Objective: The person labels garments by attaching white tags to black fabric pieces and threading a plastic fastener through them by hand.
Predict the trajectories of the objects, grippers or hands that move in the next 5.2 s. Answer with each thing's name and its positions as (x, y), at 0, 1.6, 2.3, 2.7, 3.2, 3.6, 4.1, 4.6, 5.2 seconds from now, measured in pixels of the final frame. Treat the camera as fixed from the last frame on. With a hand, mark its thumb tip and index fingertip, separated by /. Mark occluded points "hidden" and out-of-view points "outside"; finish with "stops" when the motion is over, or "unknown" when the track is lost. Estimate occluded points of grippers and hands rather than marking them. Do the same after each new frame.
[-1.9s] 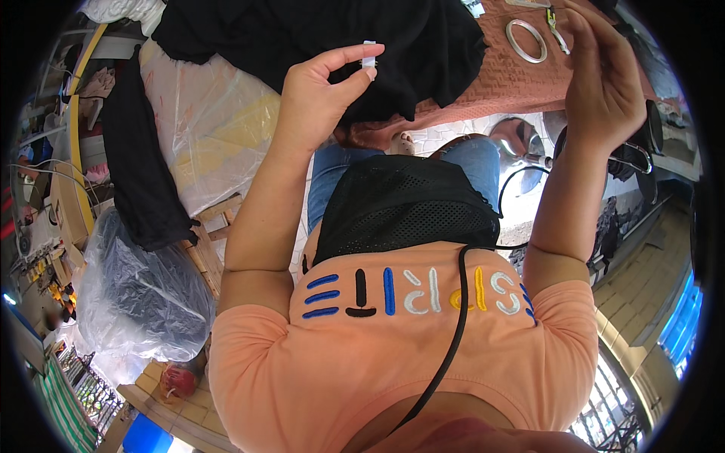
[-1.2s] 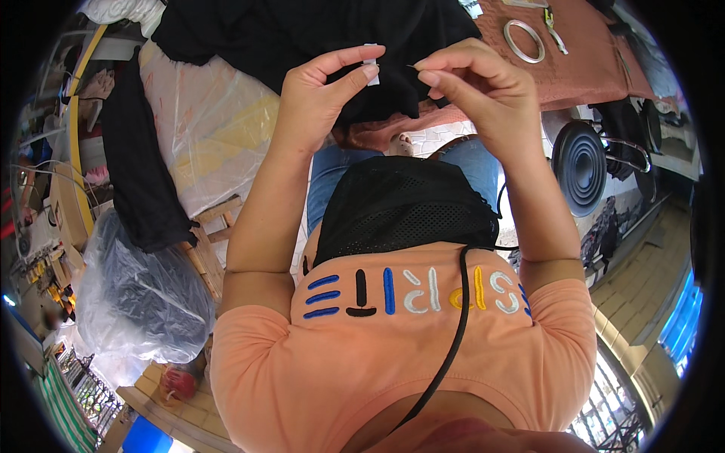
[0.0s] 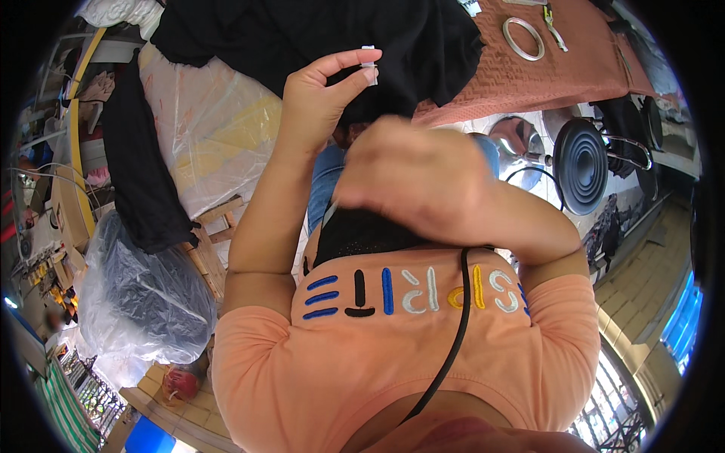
small white tag: (369, 66) (375, 82) (377, 77) (372, 74) (370, 77) (369, 76) (367, 75) (365, 69) (375, 77)
left hand: (373, 74)/(374, 57) (372, 84)/(378, 63) (377, 86)/(381, 65) (379, 84)/(377, 62) (369, 85)/(377, 61) (367, 88)/(374, 61) (365, 87)/(372, 62) (372, 84)/(377, 63) (383, 98)/(388, 69)
right hand: (371, 197)/(359, 184) (413, 89)/(407, 79) (400, 87)/(400, 79) (390, 79)/(388, 66) (416, 19)/(421, 13) outside outside (458, 52)/(460, 26) (420, 93)/(414, 83)

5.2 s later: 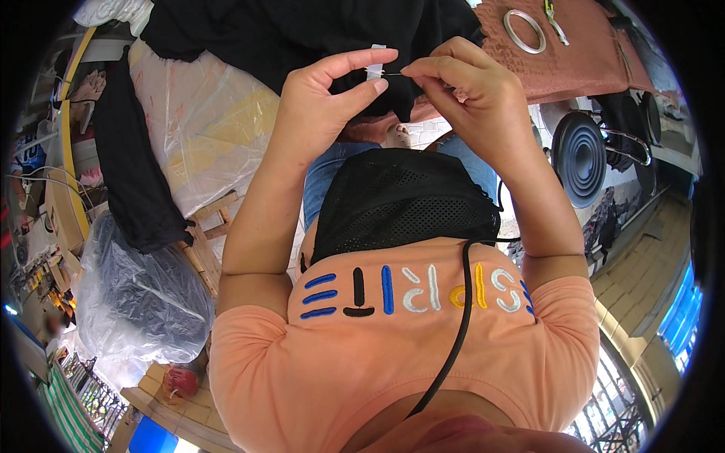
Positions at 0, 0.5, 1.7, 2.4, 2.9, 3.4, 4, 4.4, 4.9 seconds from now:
black garment: (323, 32) (323, 31) outside outside outside outside (316, 8) (376, 16) (307, 29)
small white tag: (375, 67) (376, 69) outside (362, 3) (359, 3) (366, 29) (374, 47) (354, 10) (335, 34)
left hand: (383, 89)/(389, 58) (382, 87)/(390, 59) outside (379, 20)/outside (372, 21)/outside (368, 31)/(370, 5) (375, 57)/(382, 21) (357, 31)/outside (378, 75)/(372, 46)
right hand: (423, 84)/(416, 73) (424, 83)/(418, 72) (390, 66)/(382, 50) (401, 4)/outside (395, 23)/(380, 7) outside (457, 10)/outside (439, 15)/(409, 0) (407, 79)/(388, 49)

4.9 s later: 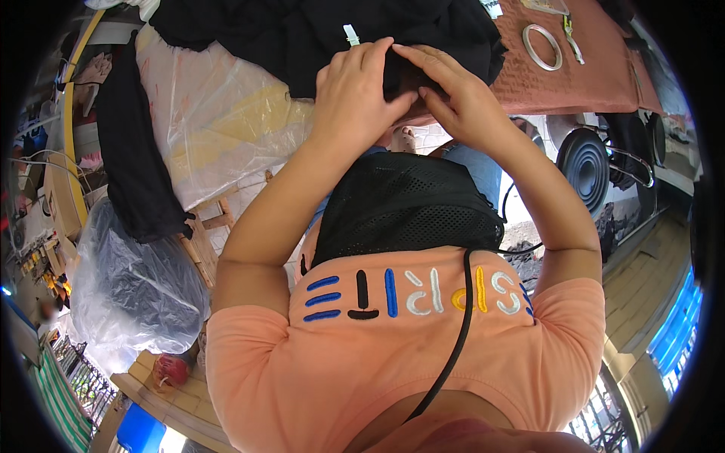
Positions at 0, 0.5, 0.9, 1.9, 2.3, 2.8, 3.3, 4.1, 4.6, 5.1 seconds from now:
black garment: (323, 28) (304, 20) (384, 34) (336, 14) (338, 14) (346, 18) (347, 18) (345, 30) stops
left hand: (393, 81)/(389, 51) (382, 28)/(389, 0) (378, 45)/(397, 13) (366, 21)/(386, 45) (373, 44)/(377, 43) (379, 65)/(391, 54) (385, 63)/(388, 50) (378, 80)/(383, 59) stops
right hand: (422, 88)/(406, 57) (434, 53)/(403, 22) (469, 29)/(448, 26) (391, 73)/(391, 60) (432, 75)/(427, 78) (530, 79)/(527, 82) (573, 47)/(563, 35) (405, 94)/(398, 82) (407, 96)/(399, 83) (411, 96)/(400, 81)

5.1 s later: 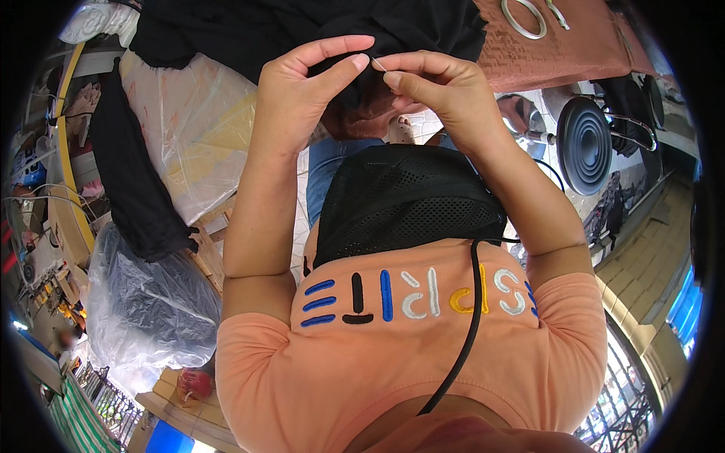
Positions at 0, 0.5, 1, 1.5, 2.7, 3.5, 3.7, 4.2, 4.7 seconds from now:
black garment: (317, 25) (318, 25) (318, 24) (318, 23) (302, 14) (301, 15) (303, 8) (300, 1) (300, 1)
thin sewing needle: (379, 66) (378, 64) (377, 63) (379, 58) (381, 56) (381, 53) (381, 53) (352, 31) (366, 36)
left hand: (360, 66)/(362, 43) (362, 65)/(364, 45) (364, 67)/(367, 44) (372, 67)/(374, 45) (380, 61)/(374, 30) (390, 63)/(379, 28) (379, 51)/(368, 17) (348, 23)/(342, 4) (368, 36)/(365, 12)
right hand: (392, 80)/(380, 67) (391, 78)/(381, 68) (387, 76)/(380, 67) (388, 71)/(381, 70) (405, 59)/(402, 60) (388, 54)/(387, 43) (403, 34)/(400, 23) (398, 138)/(390, 109) (387, 60)/(393, 29)

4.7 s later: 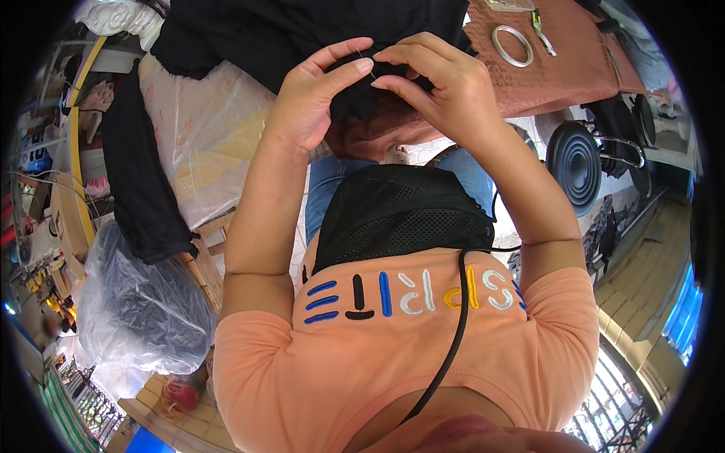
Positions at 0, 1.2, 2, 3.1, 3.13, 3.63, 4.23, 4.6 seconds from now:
black garment: (315, 32) (319, 19) outside (340, 1) (348, 1) outside outside (331, 6)
thin sewing needle: (367, 66) (402, 50) hidden hidden hidden hidden hidden hidden
left hand: (369, 66)/(367, 45) (390, 83)/(394, 56) (388, 100)/(398, 84) (341, 70)/(339, 67) (340, 72)/(337, 69) (341, 80)/(339, 76) (342, 83)/(339, 79) (347, 49)/(352, 48)
right hand: (383, 87)/(389, 61) (409, 37)/(402, 41) outside (484, 252)/(482, 255) (488, 247)/(484, 250) (453, 256)/(454, 257) (466, 201)/(468, 207) (522, 176)/(526, 184)

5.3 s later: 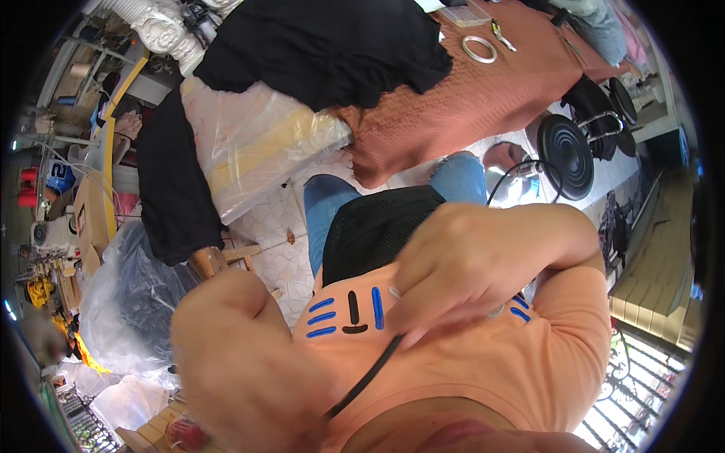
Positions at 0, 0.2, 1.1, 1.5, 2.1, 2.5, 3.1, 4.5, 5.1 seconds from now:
black garment: (326, 48) (326, 48) (347, 49) (353, 42) (351, 44) (361, 40) (352, 28) (338, 40) (344, 40)
yellow-green thread snips: (502, 36) (502, 36) (502, 36) (502, 36) (502, 36) (502, 36) (497, 35) (386, 72) (384, 73)
left hand: (292, 435)/(328, 434) (267, 428)/(314, 428) (345, 53)/(345, 46) (350, 56)/(355, 52) (368, 72)/(374, 69) (380, 77)/(379, 79) (368, 69)/(368, 73) (366, 58)/(373, 61) (369, 57)/(374, 60)
right hand: (421, 339)/(422, 318) (398, 352)/(376, 325) (382, 53)/(377, 56) (429, 47)/(436, 52) (453, 12)/(456, 13) outside (494, 39)/(500, 40) (387, 70)/(397, 74) (389, 68)/(397, 72)

